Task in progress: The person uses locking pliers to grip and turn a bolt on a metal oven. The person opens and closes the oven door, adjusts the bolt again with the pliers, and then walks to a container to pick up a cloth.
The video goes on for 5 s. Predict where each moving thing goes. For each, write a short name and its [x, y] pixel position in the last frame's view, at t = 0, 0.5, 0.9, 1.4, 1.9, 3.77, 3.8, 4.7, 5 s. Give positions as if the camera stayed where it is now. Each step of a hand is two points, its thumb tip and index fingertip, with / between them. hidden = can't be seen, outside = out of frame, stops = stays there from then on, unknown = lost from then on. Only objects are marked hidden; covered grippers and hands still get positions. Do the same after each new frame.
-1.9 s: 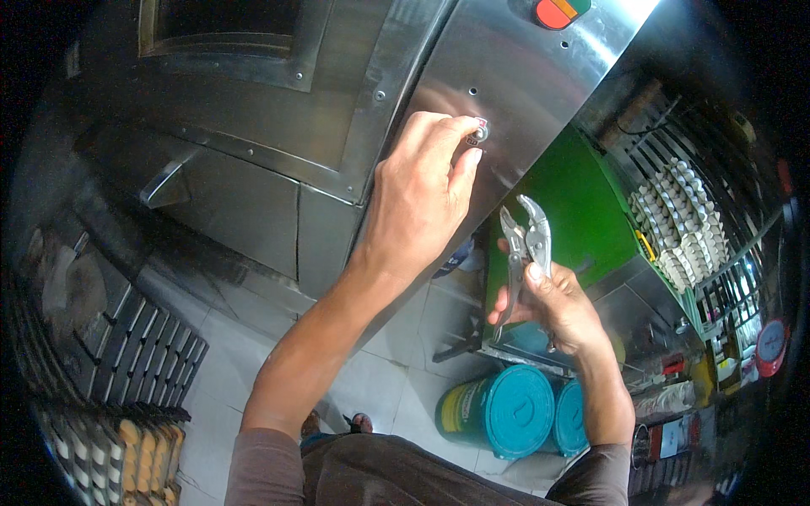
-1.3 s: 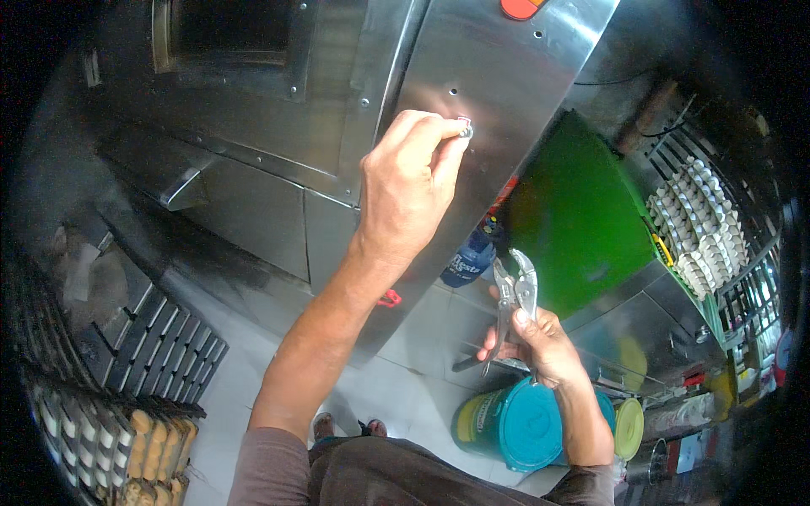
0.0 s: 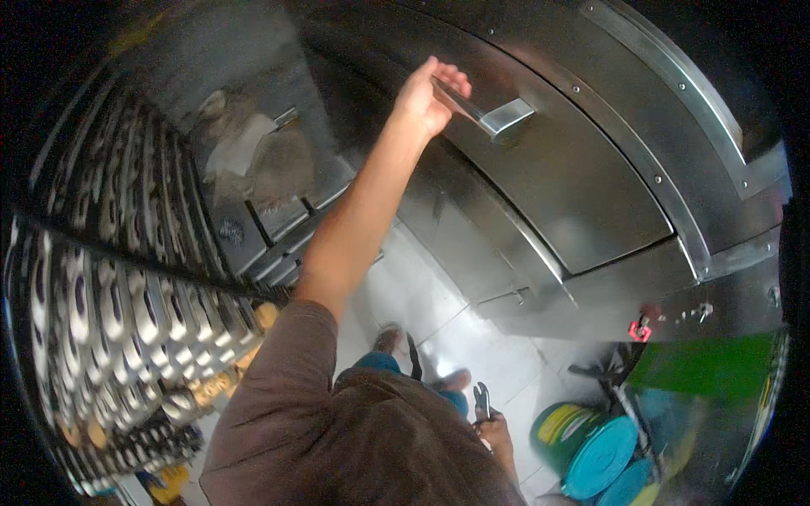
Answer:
silver locking pliers: [482, 405] [458, 400] [460, 392] [461, 390] [452, 391] [722, 350] [725, 347] [709, 355] [709, 358]
steel oven door with handle: [513, 133] [471, 148] [459, 158] [455, 165] [479, 161] [488, 152] [490, 152] [462, 159] [454, 162]
left hand: [429, 55]/[443, 67] [384, 106]/[395, 122] [374, 127]/[385, 139] [374, 130]/[386, 143] [394, 122]/[401, 131] [401, 121]/[410, 127] [403, 121]/[412, 126] [386, 143]/[390, 142] [381, 148]/[383, 145]
right hand: [476, 409]/[474, 413] [451, 408]/[452, 414] [453, 398]/[455, 402] [456, 398]/[460, 399] [447, 402]/[452, 406] [722, 318]/[716, 315] [722, 319]/[716, 316] [714, 327]/[705, 321] [711, 329]/[705, 324]

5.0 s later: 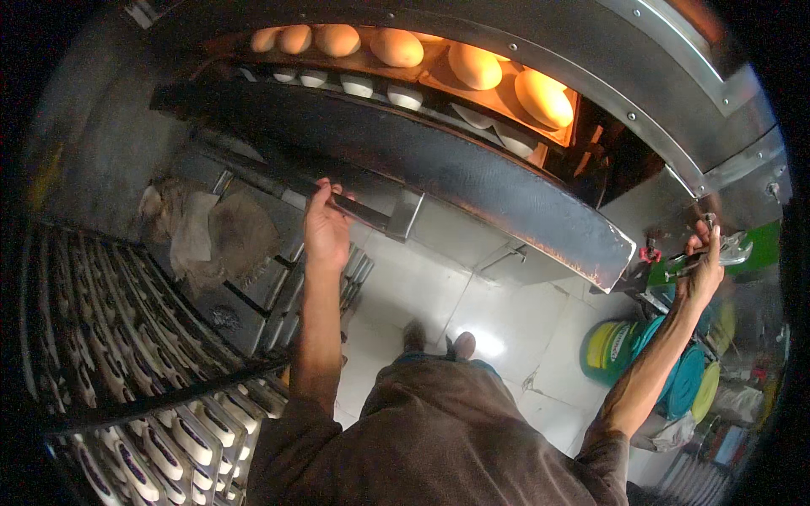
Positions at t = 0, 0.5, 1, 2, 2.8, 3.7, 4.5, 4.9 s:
steel oven door with handle: [402, 164] [409, 174] [418, 180] [414, 190] [412, 178] [409, 178] [413, 171] [417, 168]

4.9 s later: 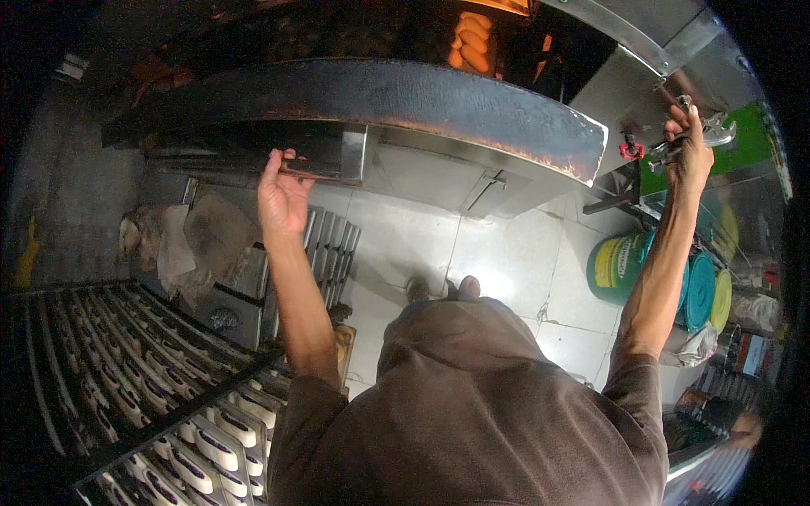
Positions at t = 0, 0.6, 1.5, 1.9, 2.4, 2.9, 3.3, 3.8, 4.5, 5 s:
silver locking pliers: [707, 135] [703, 187] [520, 290] [529, 293] [562, 297] [597, 280] [594, 276] [592, 264] [587, 271] [606, 246]
steel oven door with handle: [358, 114] [387, 64] [377, 48] stops
left hand: [273, 153]/[279, 155] [277, 67]/[283, 65] [262, 95]/[279, 92] [482, 192]/[482, 185] [650, 185]/[658, 181] unknown
right hand: [691, 106]/[680, 106] [695, 163]/[679, 155] [509, 299]/[504, 296] [518, 301]/[514, 301] [557, 307]/[553, 309] [592, 289]/[584, 286] [590, 292]/[582, 283] [591, 282]/[582, 274] [585, 287]/[577, 280] [604, 263]/[599, 264]

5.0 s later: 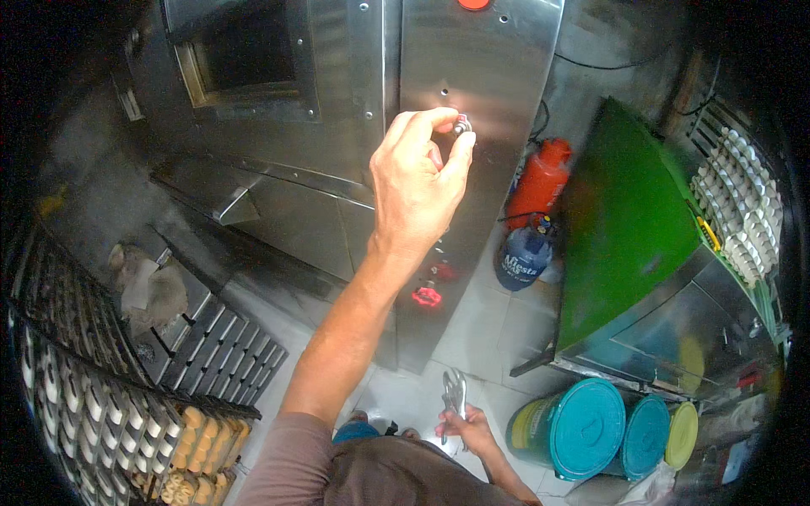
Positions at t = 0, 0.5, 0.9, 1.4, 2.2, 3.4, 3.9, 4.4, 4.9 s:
silver locking pliers: [454, 397] [494, 318] [468, 252] [450, 198] [480, 200] [476, 193] [461, 191] [489, 205] [496, 209]
left hand: [462, 138]/[453, 114] [455, 168]/[450, 132] [418, 173]/[428, 142] [390, 126]/[410, 112] [450, 130]/[452, 120] [454, 136]/[456, 122] [452, 135]/[455, 124] [443, 155]/[449, 121] [460, 161]/[461, 121]
right hand: [447, 413]/[445, 414] [475, 342]/[470, 308] [467, 267]/[436, 256] [461, 194]/[423, 189] [467, 202]/[443, 197] [455, 197]/[439, 200] [441, 194]/[425, 209] [471, 204]/[452, 209] [485, 210]/[466, 213]

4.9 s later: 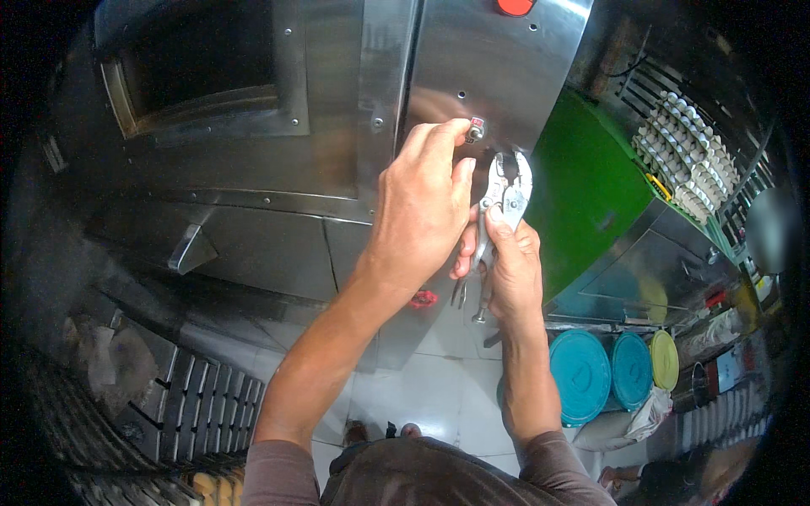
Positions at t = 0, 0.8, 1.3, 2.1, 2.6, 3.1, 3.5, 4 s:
silver locking pliers: [501, 206] [555, 170] [521, 192] [546, 190] [543, 187] [556, 233] [510, 308] [489, 322]
left hand: [465, 164]/[467, 124] [464, 146]/[464, 122] [458, 145]/[465, 119] [459, 141]/[466, 119] [463, 144]/[471, 119] [465, 159]/[465, 126] [470, 141]/[468, 125] [471, 141]/[467, 120]
right hand: [492, 209]/[469, 214] [552, 188]/[553, 163] [532, 211]/[525, 179] [529, 213]/[532, 205] [520, 208]/[519, 204] [530, 255]/[500, 236] [491, 319]/[477, 319] [478, 332]/[466, 343]

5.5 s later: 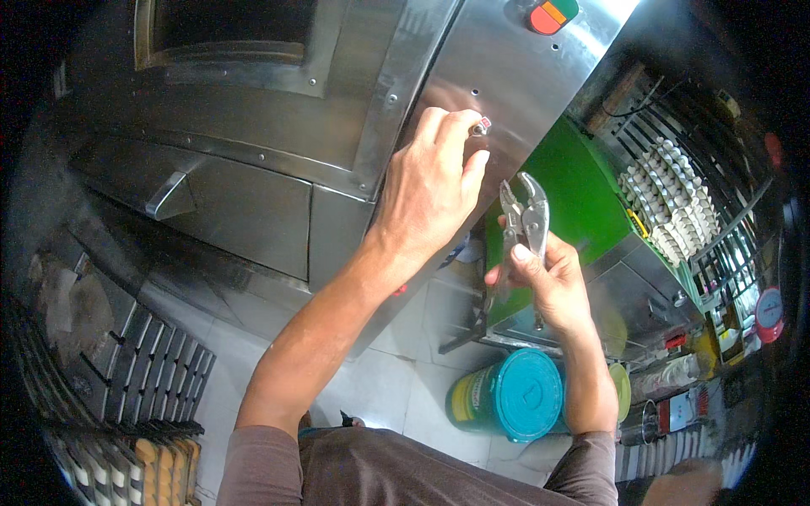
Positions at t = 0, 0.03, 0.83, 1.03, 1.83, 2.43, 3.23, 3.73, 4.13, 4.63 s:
silver locking pliers: [523, 231] [526, 230] [510, 186] [505, 187] [492, 177] [494, 176] [498, 175] [494, 233] [469, 253] [473, 248]
left hand: [479, 156]/[479, 120] [479, 157]/[479, 120] [463, 160]/[473, 122] [465, 166]/[466, 123] [471, 192]/[464, 122] [469, 199]/[463, 121] [471, 204]/[467, 122] [496, 249]/[485, 202] [463, 221]/[490, 220] [468, 213]/[495, 213]
right hand: [516, 249]/[500, 231] [519, 246]/[502, 228] [506, 203]/[489, 195] [500, 198]/[482, 195] [485, 186]/[469, 186] [488, 184]/[469, 186] [488, 188]/[477, 198] [485, 253]/[475, 266] [473, 338]/[470, 332] [507, 322]/[476, 347]

